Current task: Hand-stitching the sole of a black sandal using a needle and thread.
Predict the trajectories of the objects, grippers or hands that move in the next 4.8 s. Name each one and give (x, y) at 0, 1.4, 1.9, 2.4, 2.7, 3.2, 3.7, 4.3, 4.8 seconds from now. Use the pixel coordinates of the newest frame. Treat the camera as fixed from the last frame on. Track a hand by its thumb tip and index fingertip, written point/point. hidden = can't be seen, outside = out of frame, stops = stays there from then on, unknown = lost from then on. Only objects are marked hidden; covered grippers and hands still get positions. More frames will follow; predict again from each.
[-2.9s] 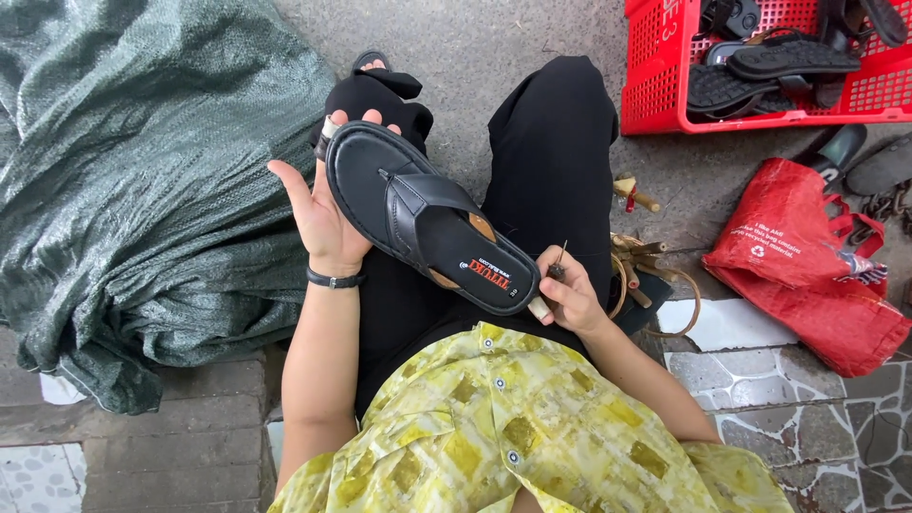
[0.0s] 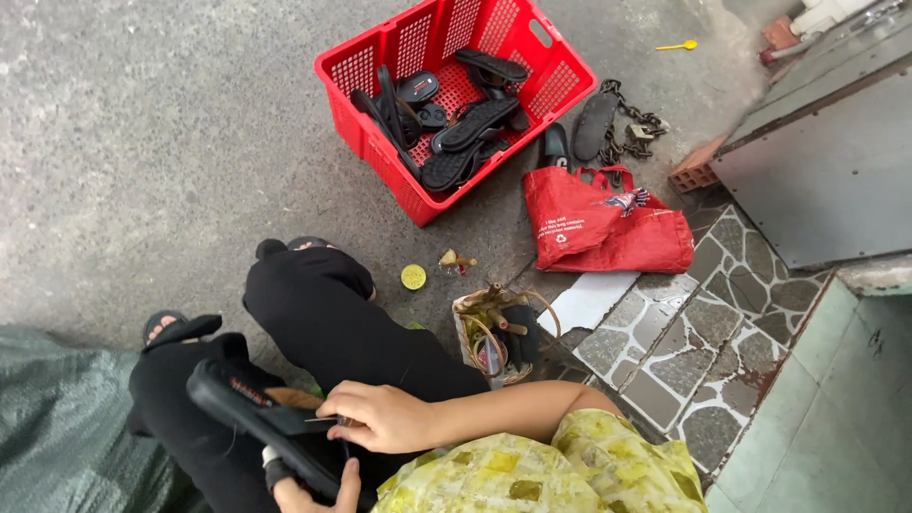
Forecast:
black thong sandal: (274, 425) (267, 415) (270, 417) (272, 417) (278, 411) (284, 408) (272, 414) (264, 408) (263, 407)
stitching awl with wooden handle: (346, 419) (333, 447) (339, 450) (343, 448) (331, 453) (331, 456) (333, 456) (385, 408) (351, 439)
black thread: hidden (205, 435) (208, 437) (213, 435) (227, 423) (220, 426) stops
left hand: (355, 459)/(267, 452) (325, 495)/(268, 456) (323, 503)/(259, 462) (313, 502)/(272, 460) (323, 495)/(280, 457) outside (305, 506)/(297, 503) (313, 482)/(307, 504) (323, 485)/(327, 505)
right hand: (334, 434)/(323, 419) (330, 461)/(297, 472) (340, 461)/(299, 479) (348, 455)/(302, 476) (338, 475)/(300, 476) (337, 478)/(311, 465) (337, 463)/(304, 470) (390, 425)/(361, 437) (353, 447)/(345, 442)

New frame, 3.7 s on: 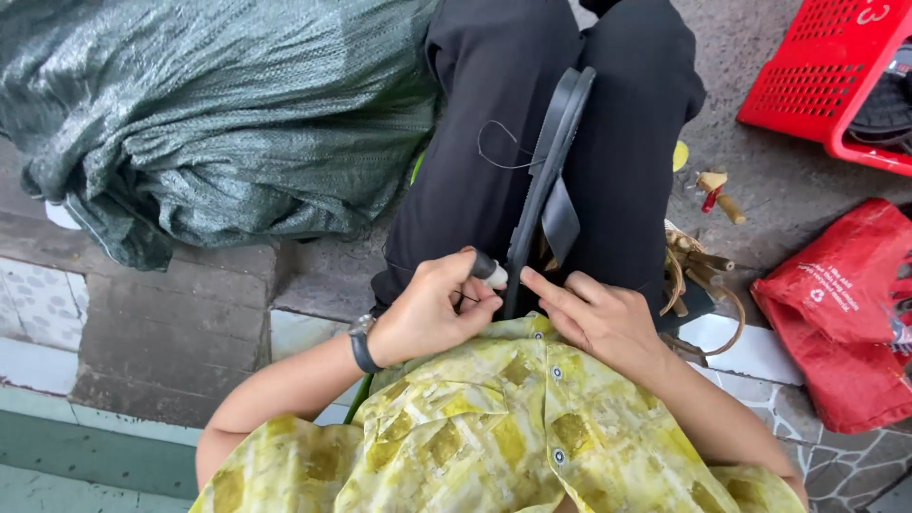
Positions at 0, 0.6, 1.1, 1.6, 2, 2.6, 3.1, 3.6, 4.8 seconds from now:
stitching awl with wooden handle: (556, 294) (633, 313) (574, 293) (557, 295) (543, 297) (568, 308) (584, 290) (573, 279) (544, 269)
black thread: (496, 148) (503, 144) (505, 144) (490, 139) (493, 141) (502, 146) (517, 125) (514, 138) (502, 140)
left hand: (496, 297)/(493, 287) (525, 294)/(504, 302) (549, 323)/(520, 325) (511, 312)/(484, 309) (513, 315)/(483, 325) (506, 295)/(481, 285) (538, 133)/(549, 172) (542, 300)/(530, 193) (496, 278)/(492, 233)
right hand: (550, 299)/(523, 272) (617, 328)/(583, 301) (569, 301)/(567, 288) unknown

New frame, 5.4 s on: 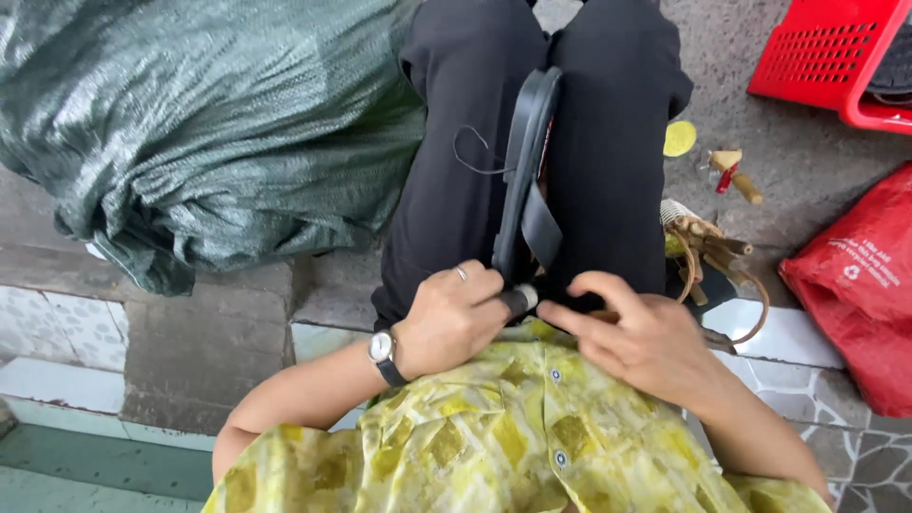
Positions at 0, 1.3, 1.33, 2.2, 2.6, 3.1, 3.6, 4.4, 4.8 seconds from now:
stitching awl with wooden handle: (598, 313) (582, 301) (582, 299) (547, 269) (544, 269) (529, 273) (553, 272) (587, 275) (578, 278)
left hand: (507, 298)/(485, 312) (456, 164)/(501, 202) (464, 158)/(493, 197) (489, 291)/(479, 206) (490, 290)/(484, 204) (475, 310)/(471, 298) (492, 281)/(476, 261) (541, 284)/(513, 297) (536, 287)/(506, 301)
right hand: (589, 314)/(560, 306) (553, 292)/(533, 280) (550, 290)/(529, 277) (531, 279)/(502, 256) (526, 281)/(502, 253) (513, 283)/(508, 254) (548, 278)/(506, 254) (573, 281)/(572, 263) (563, 278)/(565, 265)

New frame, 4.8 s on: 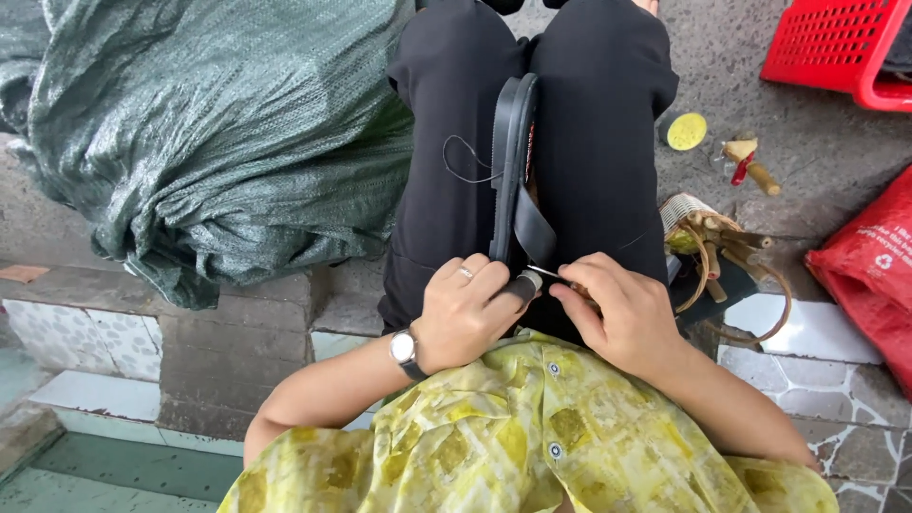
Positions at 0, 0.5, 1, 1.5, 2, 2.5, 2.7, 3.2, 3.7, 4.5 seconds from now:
stitching awl with wooden handle: (573, 285) (595, 305) (532, 313) (543, 281) (554, 274) (548, 273) (547, 270) (521, 264) (532, 270) (561, 282)
black thread: (462, 162) (453, 169) (459, 161) (459, 93) (457, 143) (452, 144) (450, 143) (456, 148) stops
left hand: (530, 296)/(502, 311) (493, 315)/(464, 325) (478, 297)/(457, 304) (407, 110)/(464, 160) (506, 303)/(481, 198) (486, 292)/(476, 211) (486, 287)/(477, 210) (484, 301)/(449, 274) (473, 291)/(475, 241) (510, 298)/(486, 311)
right hand: (558, 286)/(559, 273) (604, 303)/(604, 296) (526, 334)/(509, 277) (525, 283)/(509, 277) (545, 285)/(513, 259) (535, 283)/(502, 254) (536, 280)/(501, 252) (511, 279)/(511, 253) (526, 280)/(504, 256) (561, 288)/(557, 275)

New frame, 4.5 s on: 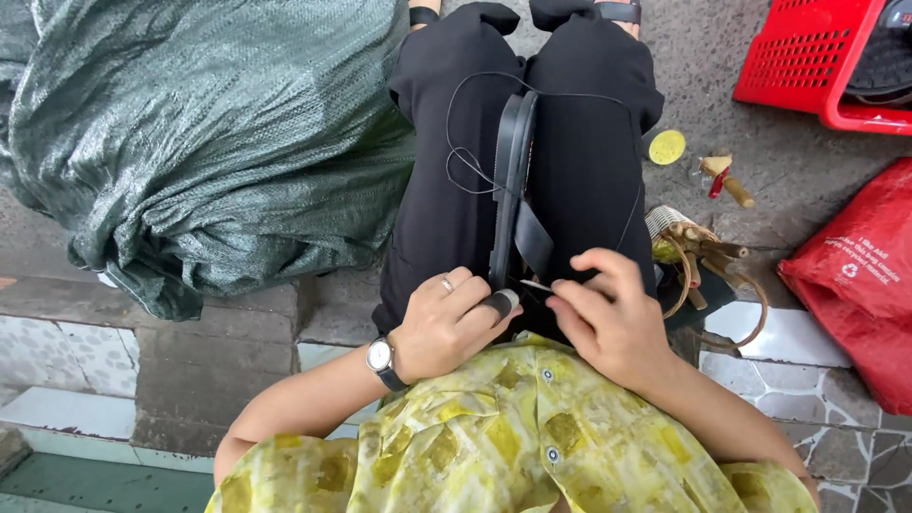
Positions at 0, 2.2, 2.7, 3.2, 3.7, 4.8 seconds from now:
black thong sandal: (516, 207) (498, 203) (500, 223) (513, 201) (508, 197) (533, 202)
stitching awl with wooden handle: (561, 292) hidden hidden (574, 289) (553, 270) (541, 265)
black thread: (463, 164) hidden (450, 183) (476, 185) (449, 165) (492, 169)
left hand: (515, 307)/(491, 319) (513, 308)/(491, 240) (468, 302)/(450, 321) (430, 90)/(478, 124) (500, 282)/(477, 211) (487, 311)/(452, 293)
right hand: (561, 298)/(558, 285) (667, 368)/(626, 328) (573, 308)/(576, 277) (553, 280)/(529, 270) (537, 277)/(509, 248) (525, 282)/(526, 254)

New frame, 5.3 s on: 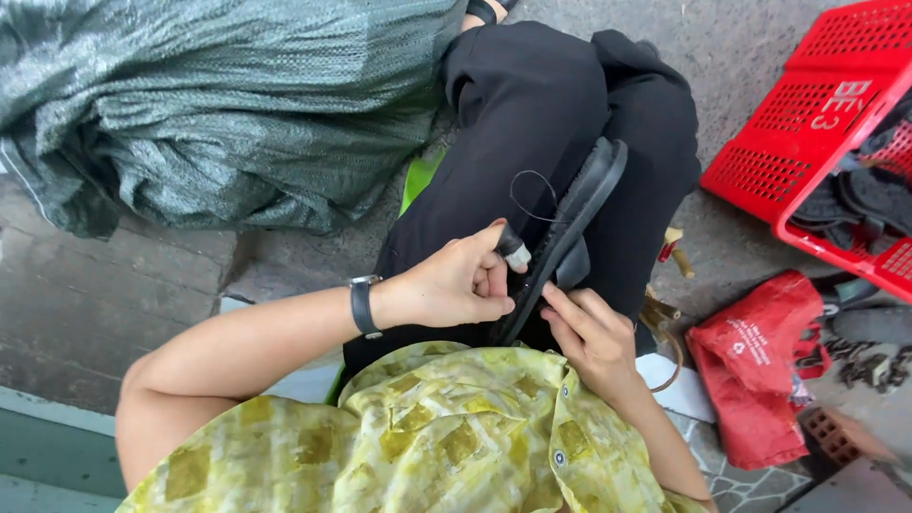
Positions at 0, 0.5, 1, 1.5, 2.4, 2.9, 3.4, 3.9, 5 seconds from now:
stitching awl with wooden handle: (564, 299) (602, 354) (762, 386) hidden hidden hidden hidden hidden hidden
black thread: (530, 197) (517, 183) (557, 297) stops
left hand: (512, 303)/(518, 240) (537, 313)/(530, 303) (457, 282)/(455, 232) (468, 275)/(460, 266) (527, 268)/(533, 237) (550, 278)/(556, 247) (551, 275)/(558, 245) (544, 271)/(558, 248) (531, 262)/(538, 222)
right hand: (550, 308)/(545, 287) (608, 360)/(613, 323) (774, 369)/(794, 360) (614, 362)/(614, 364) (638, 330)/(642, 340) (644, 337)/(643, 337) (632, 329)/(636, 329) (640, 328)/(639, 331) (658, 332)/(647, 334)

